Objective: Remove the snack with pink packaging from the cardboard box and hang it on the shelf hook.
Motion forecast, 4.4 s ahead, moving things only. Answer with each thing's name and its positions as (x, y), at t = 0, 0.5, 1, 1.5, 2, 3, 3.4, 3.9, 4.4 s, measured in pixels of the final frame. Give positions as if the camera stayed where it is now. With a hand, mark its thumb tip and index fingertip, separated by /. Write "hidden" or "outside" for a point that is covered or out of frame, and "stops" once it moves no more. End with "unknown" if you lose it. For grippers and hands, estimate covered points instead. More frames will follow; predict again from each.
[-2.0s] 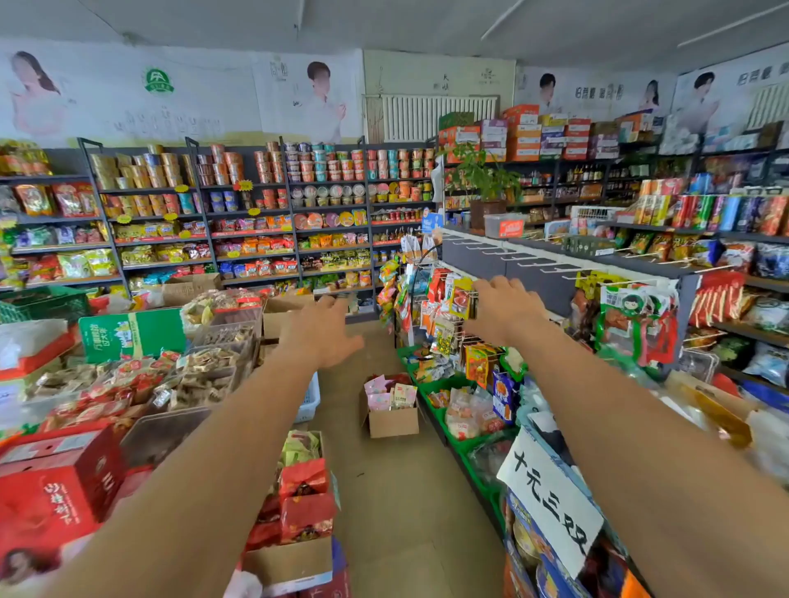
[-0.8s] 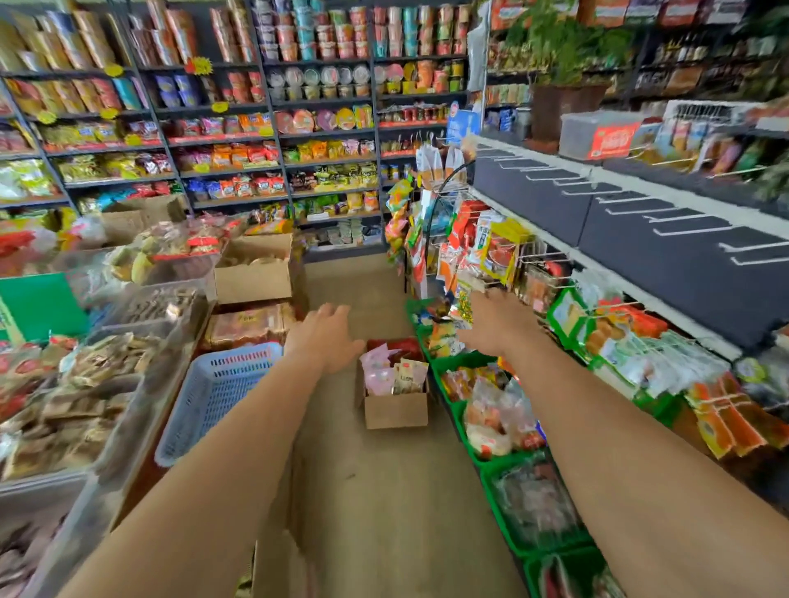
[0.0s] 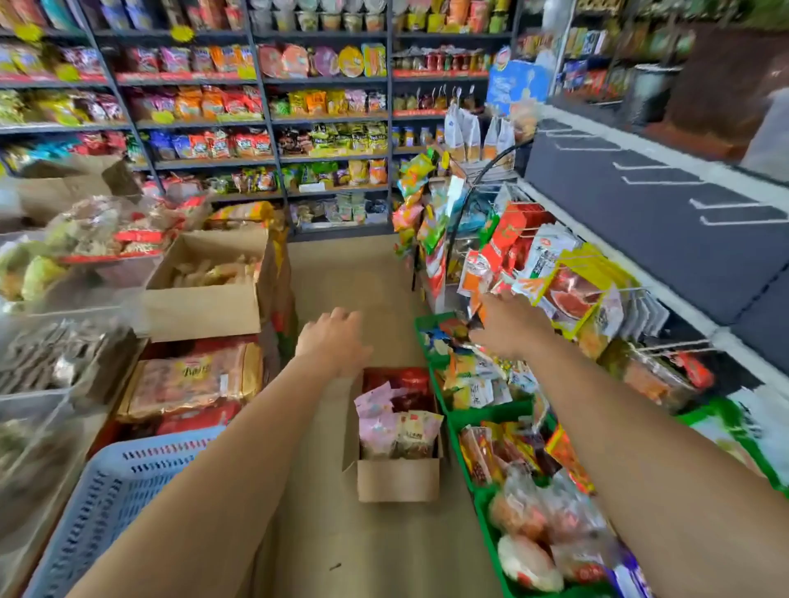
pink candy pouch: (375, 399) (375, 399) (375, 399) (375, 396) (377, 391) (378, 378) stops
left hand: (370, 346)/(359, 320) (373, 282)/(360, 273) (359, 340)/(351, 337) (365, 397)/(362, 388) (368, 396)/(367, 389) (369, 384)/(370, 384) stops
right hand: (471, 332)/(484, 297) (435, 272)/(441, 260) (399, 335)/(404, 326) (387, 396)/(384, 384) (383, 386)/(385, 374) (385, 386)/(390, 381) (384, 388)/(384, 390) (384, 386)/(388, 383) (388, 411)/(387, 413)

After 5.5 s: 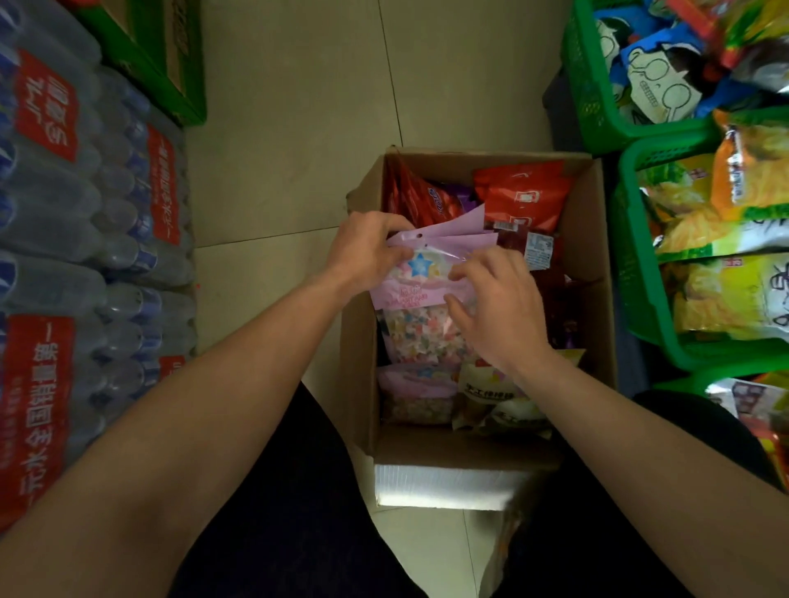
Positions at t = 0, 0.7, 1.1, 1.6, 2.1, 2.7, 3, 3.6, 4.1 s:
pink candy pouch: (419, 393) (420, 373) (461, 340) (586, 292) hidden hidden hidden hidden hidden
pink candy pouch: (429, 300) (433, 286) (440, 277) (508, 210) hidden hidden hidden hidden hidden
left hand: (412, 249)/(417, 239) (408, 249)/(413, 234) (423, 239)/(429, 229) (473, 161)/(493, 149) unknown
right hand: (452, 298)/(459, 276) (444, 341)/(444, 332) (487, 297)/(481, 292) (619, 210)/(595, 223) unknown

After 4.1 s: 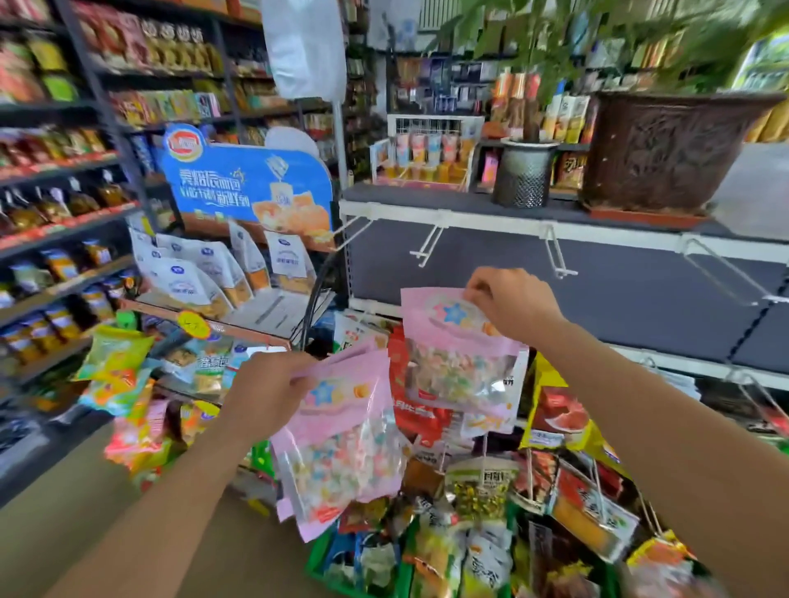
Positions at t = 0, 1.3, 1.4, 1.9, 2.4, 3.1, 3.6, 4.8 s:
pink candy pouch: (459, 349) (410, 301) (411, 301) (417, 289) (424, 279) stops
pink candy pouch: (335, 441) (331, 427) (333, 425) (351, 412) (365, 415) (376, 426) (392, 403) (397, 393)
left hand: (307, 379)/(305, 392) (305, 381)/(310, 383) (306, 379)/(310, 382) (322, 367)/(329, 370) (339, 363)/(341, 356) (333, 370)/(334, 365) (315, 382)/(317, 344) (319, 334)/(327, 324)
right hand: (468, 288)/(473, 295) (420, 261)/(426, 269) (422, 261)/(425, 268) (438, 260)/(441, 254) (389, 378)/(395, 338) (381, 357)/(383, 352) (403, 327)/(401, 326) (408, 318)/(412, 332)

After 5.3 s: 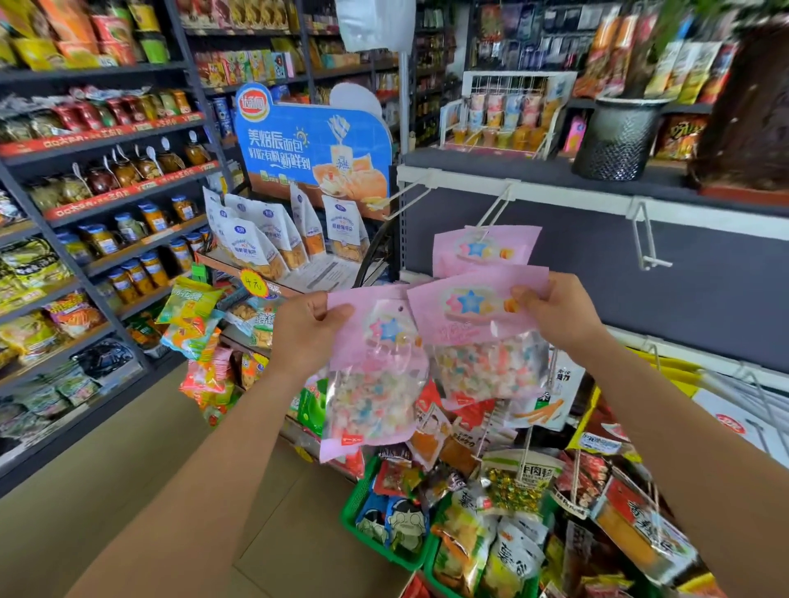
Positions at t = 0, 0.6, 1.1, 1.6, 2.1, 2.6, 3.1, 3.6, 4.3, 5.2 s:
pink candy pouch: (481, 335) (486, 298) (474, 297) (478, 300) (487, 277) (494, 268) (500, 214) stops
pink candy pouch: (376, 372) (368, 382) (372, 386) (377, 382) (395, 371) (404, 372) (420, 397) (433, 401) (488, 355) (470, 294)
pink candy pouch: hidden hidden hidden hidden hidden hidden hidden hidden (392, 375) (370, 385)
pink candy pouch: hidden (386, 308) (397, 310) (403, 308) (415, 300) (425, 300) hidden hidden (393, 299) (393, 318)
left hand: (351, 302)/(351, 308) (333, 321)/(340, 317) (342, 319)/(349, 319) (348, 316)/(353, 318) (364, 307)/(371, 311) (376, 306)/(382, 305) (376, 325)/(386, 321) (385, 325)/(394, 313) (381, 299)/(370, 320) (342, 315)/(323, 336)
right hand: (515, 288)/(509, 298) (525, 259)/(522, 272) (510, 257)/(513, 273) (516, 258)/(518, 273) (521, 238)/(528, 245) (519, 276)/(532, 260) (434, 335)/(443, 331) (447, 326)/(452, 324) (510, 294)/(511, 296) (485, 246)/(484, 246)

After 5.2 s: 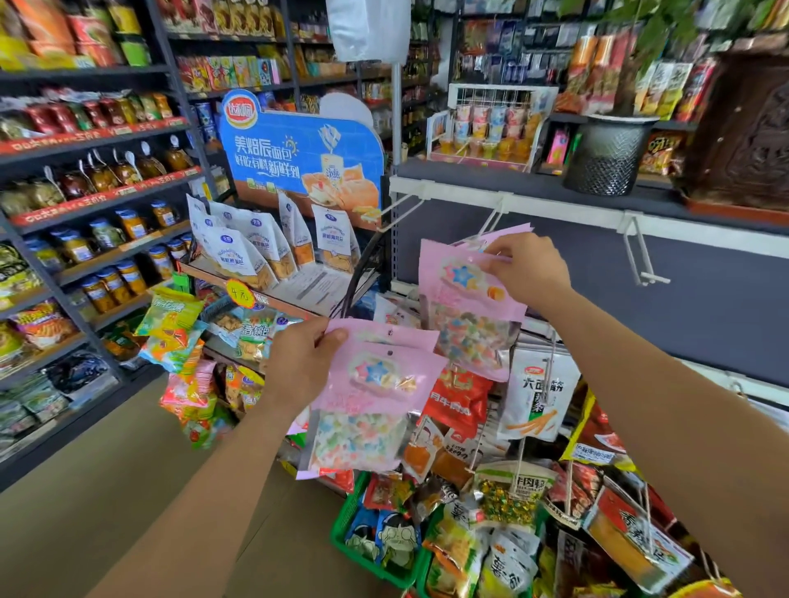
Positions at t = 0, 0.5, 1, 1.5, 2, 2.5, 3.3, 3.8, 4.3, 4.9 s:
pink candy pouch: (470, 308) (467, 303) (476, 301) (479, 270) (479, 270) hidden hidden hidden hidden hidden
pink candy pouch: (370, 404) (379, 364) (393, 351) (423, 360) (471, 358) (478, 300) (481, 285) (475, 216) stops
pink candy pouch: (392, 334) (399, 321) (411, 318) (417, 310) (366, 358) (361, 378) (387, 360) (423, 355) (470, 312) (474, 305)
left hand: (339, 330)/(320, 354) (352, 316)/(345, 338) (363, 311)/(357, 331) (379, 307)/(370, 324) (347, 305)/(335, 328) (332, 325)/(314, 347) (363, 313)/(356, 336) (400, 308)/(382, 330) (391, 354)/(390, 355) (394, 335)/(396, 339)
right hand: (484, 260)/(482, 259) (485, 253)/(479, 249) (493, 251)/(491, 254) (462, 323)/(469, 312) (483, 319)/(482, 315) (504, 252)/(500, 254) (510, 248)/(515, 247) (459, 325)/(457, 317) (488, 265)/(478, 255) (488, 254)/(482, 257)

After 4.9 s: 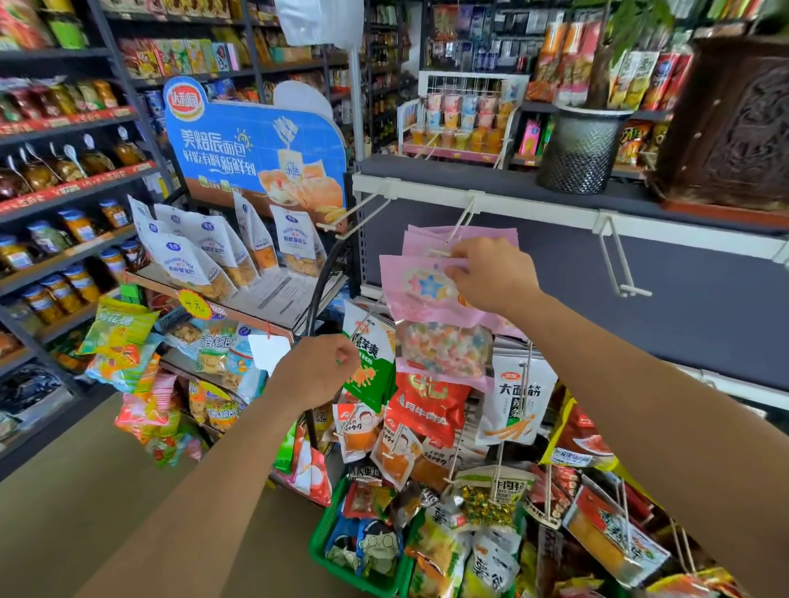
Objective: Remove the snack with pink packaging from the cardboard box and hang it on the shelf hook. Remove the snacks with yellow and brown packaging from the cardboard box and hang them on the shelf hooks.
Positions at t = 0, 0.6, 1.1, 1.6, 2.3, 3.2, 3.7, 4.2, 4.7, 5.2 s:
pink candy pouch: (444, 318) (441, 314) (435, 314) (439, 315) (438, 316) (442, 308) (435, 276) (446, 289) stops
left hand: (357, 355)/(360, 358) (355, 352)/(357, 354) (356, 364)/(360, 368) (352, 366)/(354, 368) (400, 321)/(404, 293) (396, 344)/(396, 322) (368, 342)/(370, 325) (385, 370)/(386, 341) (385, 450)/(376, 424) outside
right hand: (457, 263)/(452, 266) (463, 260)/(452, 261) (457, 256)/(447, 262) (461, 259)/(456, 270) (460, 262)/(459, 273) (452, 352)/(432, 314) (458, 296)/(437, 263) (462, 341)/(453, 307) (475, 430)/(466, 395) outside

